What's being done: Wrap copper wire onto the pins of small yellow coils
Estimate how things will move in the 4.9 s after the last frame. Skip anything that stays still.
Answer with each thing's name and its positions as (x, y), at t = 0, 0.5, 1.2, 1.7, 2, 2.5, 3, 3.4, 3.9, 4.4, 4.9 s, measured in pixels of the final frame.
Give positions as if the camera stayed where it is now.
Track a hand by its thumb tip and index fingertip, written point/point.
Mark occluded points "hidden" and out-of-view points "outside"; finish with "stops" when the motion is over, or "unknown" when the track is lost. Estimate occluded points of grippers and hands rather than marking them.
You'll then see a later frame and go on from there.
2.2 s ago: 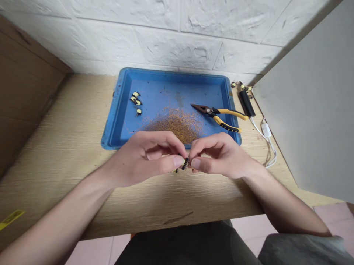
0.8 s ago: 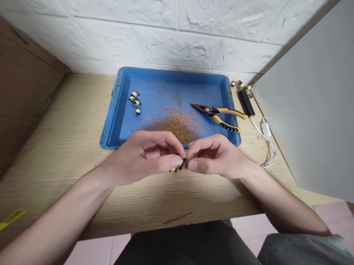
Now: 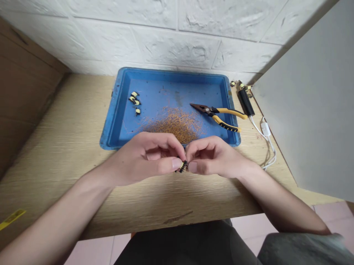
small yellow and black coil with copper wire leads: (183, 166) (182, 167) (183, 165) (181, 162) (180, 158) (181, 158) (181, 156) (185, 153) (187, 152) (182, 154) (180, 151)
left hand: (179, 167)/(181, 164) (179, 167)/(182, 165) (179, 167)/(183, 164) (178, 163)/(179, 161) (179, 158)/(178, 157) (178, 159)/(178, 158) (179, 158)/(178, 156) (183, 155)/(182, 154) (184, 153)/(185, 152) (182, 152)/(179, 151) (180, 150)/(177, 139)
right hand: (187, 176)/(189, 171) (187, 180)/(188, 171) (187, 176)/(190, 169) (185, 172)/(189, 165) (182, 173)/(185, 164) (181, 173)/(186, 162) (183, 160)/(187, 160) (185, 152)/(196, 157) (195, 146)/(200, 156) (189, 148)/(198, 154) (188, 149)/(190, 153)

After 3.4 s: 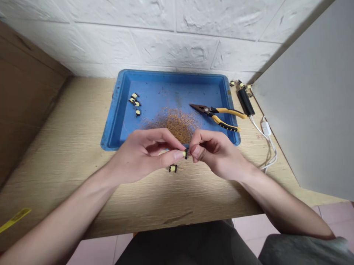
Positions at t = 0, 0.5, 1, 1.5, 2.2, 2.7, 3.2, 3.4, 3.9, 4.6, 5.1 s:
small yellow and black coil with copper wire leads: (184, 154) (186, 153) (181, 155) (178, 151) (181, 153) (182, 145) (184, 147) (182, 147) (180, 145) (183, 145) (184, 145)
left hand: (182, 155)/(181, 155) (183, 154)/(184, 152) (181, 153)/(177, 151) (179, 151)/(175, 139) (183, 150)/(177, 141) (179, 146)/(182, 144) (177, 148)/(185, 147) (181, 146)/(183, 146) (185, 146)/(184, 146) (188, 152)/(182, 141) (186, 152)/(184, 151)
right hand: (184, 153)/(195, 158) (194, 147)/(199, 156) (187, 149)/(197, 154) (186, 149)/(189, 153) (187, 154)/(186, 157) (185, 146)/(186, 146) (190, 148)/(189, 151) (191, 147)/(187, 146) (191, 146)/(187, 149) (192, 149)/(192, 156) (189, 150)/(190, 154)

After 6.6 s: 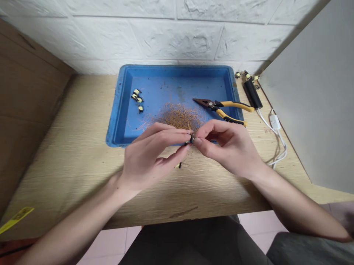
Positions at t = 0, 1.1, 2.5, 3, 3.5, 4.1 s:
small yellow and black coil with copper wire leads: (190, 139) (193, 142) (189, 146) (188, 147) (190, 144) (193, 140)
left hand: (188, 146)/(193, 142) (189, 142)/(195, 142) (189, 141)/(190, 146) (186, 143)/(189, 148) (191, 138)/(192, 136) (185, 148)/(191, 145)
right hand: (191, 144)/(197, 145) (202, 146)/(200, 151) (195, 146)/(195, 153) (194, 150)/(191, 152) (196, 145)/(193, 148) (198, 140)/(196, 146)

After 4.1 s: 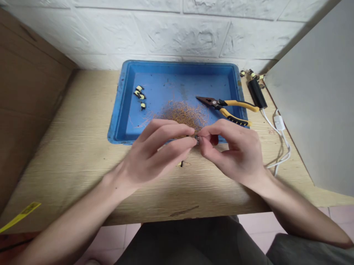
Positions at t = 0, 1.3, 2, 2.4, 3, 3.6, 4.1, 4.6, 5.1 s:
small yellow and black coil with copper wire leads: (196, 139) (193, 139) (195, 143) (192, 141) (196, 142) (196, 149) (194, 147) (193, 151) (183, 141)
left hand: (188, 147)/(194, 143) (192, 141)/(192, 141) (201, 154)/(196, 144) (194, 144)/(195, 141) (193, 143)/(203, 145) (194, 144)/(199, 147) (193, 143)/(198, 146) (194, 146)/(197, 151) (181, 139)/(183, 138)
right hand: (202, 138)/(199, 145) (200, 144)/(202, 151) (199, 141)/(201, 147) (199, 142)/(202, 149) (205, 143)/(202, 153) (203, 148)/(206, 155) (201, 144)/(202, 151) (202, 140)/(203, 148) (195, 150)/(202, 146)

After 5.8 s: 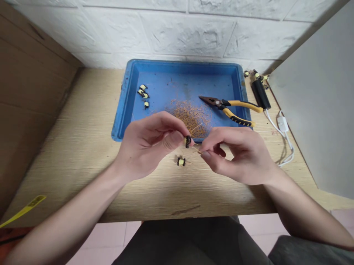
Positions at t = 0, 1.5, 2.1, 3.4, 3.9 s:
small yellow and black coil with copper wire leads: (188, 141) (195, 148) (193, 145) (199, 139) (201, 142)
left hand: (188, 138)/(188, 138) (195, 144)/(199, 148) (193, 138)/(195, 144) (193, 144)/(204, 135) (190, 147)/(198, 146)
right hand: (204, 156)/(205, 161) (204, 155)/(208, 157) (198, 148)/(203, 151) (203, 144)/(211, 148) (203, 145)/(209, 149)

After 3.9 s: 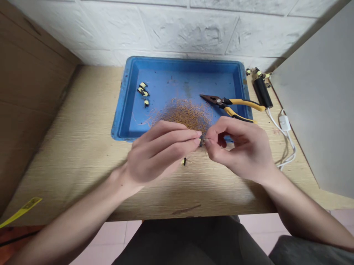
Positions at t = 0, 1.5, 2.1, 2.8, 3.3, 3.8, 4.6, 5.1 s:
small yellow and black coil with copper wire leads: (201, 141) (198, 153) (203, 154) (201, 157) (198, 139) (198, 138) (200, 140) (196, 140)
left hand: (190, 146)/(199, 145) (202, 156)/(204, 152) (202, 152)/(207, 153) (203, 154)/(203, 159) (201, 146)/(200, 140) (201, 143)/(202, 140) (199, 149)/(205, 143) (203, 146)/(206, 141)
right hand: (204, 144)/(210, 149) (209, 163)/(214, 170) (203, 160)/(208, 164) (203, 163)/(207, 165) (202, 147)/(208, 153) (203, 145)/(199, 151) (203, 145)/(209, 150) (205, 145)/(210, 150)

